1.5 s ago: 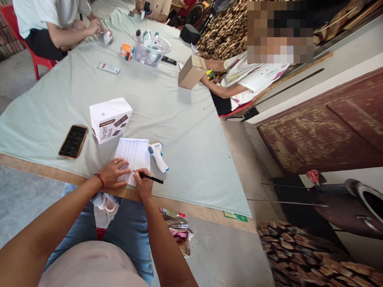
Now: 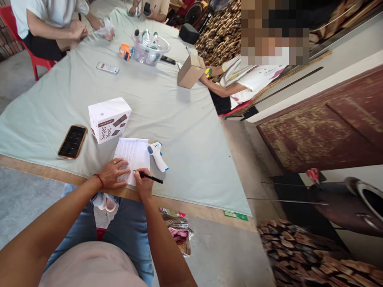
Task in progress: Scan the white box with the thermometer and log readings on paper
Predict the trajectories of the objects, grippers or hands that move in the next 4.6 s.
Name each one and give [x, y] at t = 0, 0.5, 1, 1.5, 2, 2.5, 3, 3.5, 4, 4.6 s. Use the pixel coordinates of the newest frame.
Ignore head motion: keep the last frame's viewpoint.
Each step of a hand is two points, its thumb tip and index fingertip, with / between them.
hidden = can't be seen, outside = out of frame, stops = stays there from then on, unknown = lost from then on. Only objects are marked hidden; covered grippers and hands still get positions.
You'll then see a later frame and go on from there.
white Super Meal box: [109, 120] [109, 120] [109, 120] [109, 120] [109, 119] [109, 125] [125, 138] stops
white and blue infrared thermometer: [157, 155] [157, 155] [157, 155] [157, 155] [156, 152] [149, 155] [139, 160] [137, 142] stops
left hand: [126, 183]/[130, 173] [126, 183]/[129, 173] [126, 183]/[130, 173] [126, 179]/[123, 176] [102, 139]/[84, 125] [107, 144]/[101, 134] [111, 149]/[109, 140] stops
right hand: [137, 171]/[137, 174] [138, 172]/[138, 174] [139, 172]/[139, 174] [151, 171]/[145, 162] [158, 163]/[162, 152] unknown

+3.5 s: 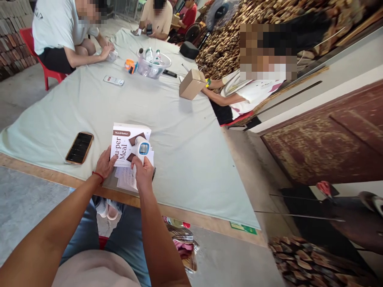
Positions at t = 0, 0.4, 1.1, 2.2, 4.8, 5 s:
white Super Meal box: [130, 145] [129, 145] [129, 145] [124, 138] [118, 126] [118, 126]
white and blue infrared thermometer: [142, 149] [142, 149] [141, 149] [175, 175] [167, 164] [167, 164]
black pen: [154, 173] [154, 173] [154, 173] [154, 173] [154, 173] [156, 181]
left hand: [116, 156]/[116, 150] [115, 155]/[115, 148] [115, 156]/[115, 149] [117, 154]/[109, 141] [131, 188]/[135, 181] [131, 188]/[135, 180]
right hand: [134, 156]/[134, 165] [134, 157]/[134, 162] [133, 157]/[133, 162] [166, 183]/[165, 182] [159, 175]/[155, 171] [157, 175]/[150, 174]

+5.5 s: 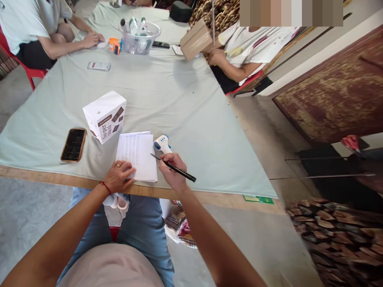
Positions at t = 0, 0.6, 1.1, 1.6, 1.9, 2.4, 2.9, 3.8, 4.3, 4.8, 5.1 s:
black pen: [174, 168] [160, 172] [155, 172] [154, 172] [155, 172] [155, 172] [155, 172] [155, 172] [145, 171] [137, 177] [137, 177]
left hand: [133, 179]/[135, 171] [134, 180]/[136, 172] [133, 180]/[136, 171] [133, 180]/[136, 171] [133, 180]/[136, 171] [133, 180]/[136, 171] [133, 180]/[136, 171] [133, 180]/[136, 171] [132, 177]/[129, 179] unknown
right hand: [160, 162]/[159, 162] [144, 166]/[144, 168] [142, 168]/[142, 171] [141, 168]/[142, 172] [142, 168]/[143, 171] [142, 169]/[143, 171] [143, 168]/[143, 171] [143, 169]/[144, 171] [152, 166]/[144, 157] [163, 156]/[170, 146] [162, 153]/[167, 145]

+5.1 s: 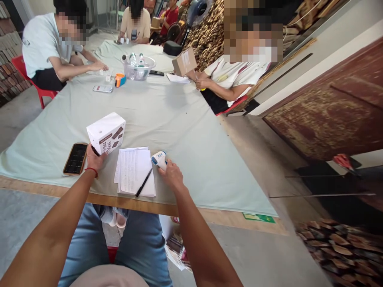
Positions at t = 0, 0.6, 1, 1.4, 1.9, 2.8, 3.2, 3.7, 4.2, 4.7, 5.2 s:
white Super Meal box: [107, 134] [119, 148] [118, 149] [118, 149] [118, 148] [118, 146] [119, 144] [105, 134] stops
white and blue infrared thermometer: [160, 161] [143, 161] [133, 150] [129, 146] [129, 146] [172, 164] [183, 167] [168, 165] [171, 172] stops
black pen: [144, 183] [144, 183] [144, 183] [144, 183] [144, 183] [144, 183] [144, 183] [144, 183] [141, 182] [163, 179] [154, 183]
left hand: [107, 153]/[96, 143] [108, 160]/[108, 153] [107, 161]/[108, 155] [107, 161]/[109, 156] [107, 160]/[109, 156] [109, 159]/[109, 154] [111, 156]/[109, 151] [104, 148]/[94, 143] unknown
right hand: [161, 168]/[166, 161] [138, 170]/[138, 176] [128, 159]/[130, 167] [125, 154]/[125, 160] [125, 153]/[127, 160] [162, 172]/[164, 170] [174, 173]/[173, 171] [167, 173]/[172, 167] [148, 174]/[142, 174] [149, 172]/[149, 172] [142, 181]/[141, 182]

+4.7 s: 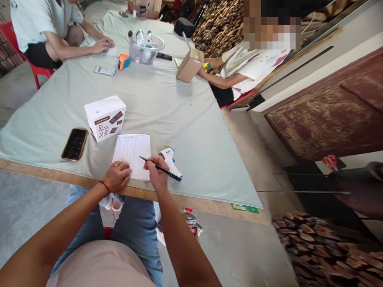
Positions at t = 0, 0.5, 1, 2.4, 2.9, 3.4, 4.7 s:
black pen: [161, 168] [147, 170] [144, 169] [146, 170] [145, 170] [144, 169] [141, 164]
right hand: [148, 161]/[147, 160] [140, 169]/[139, 170] [138, 169]/[138, 171] [139, 169]/[139, 170] [139, 169]/[139, 171] [140, 169]/[140, 171] [133, 174]/[134, 165]

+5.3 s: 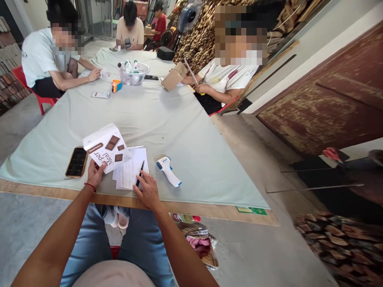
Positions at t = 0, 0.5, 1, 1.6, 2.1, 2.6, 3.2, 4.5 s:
white Super Meal box: [107, 148] [117, 150] stops
white and blue infrared thermometer: [167, 170] [167, 170] [159, 156] [126, 151] [127, 151] [125, 151] [147, 161] [168, 176]
black pen: [140, 174] [128, 178] [128, 178] [128, 178] [128, 178] [128, 178] [128, 178] [139, 175]
right hand: [136, 185]/[135, 177] [149, 179]/[151, 171] [153, 164]/[155, 160] [121, 157]/[122, 163] [121, 156]/[123, 165] [120, 157]/[122, 163] [142, 168]/[143, 174] [148, 171]/[142, 168]

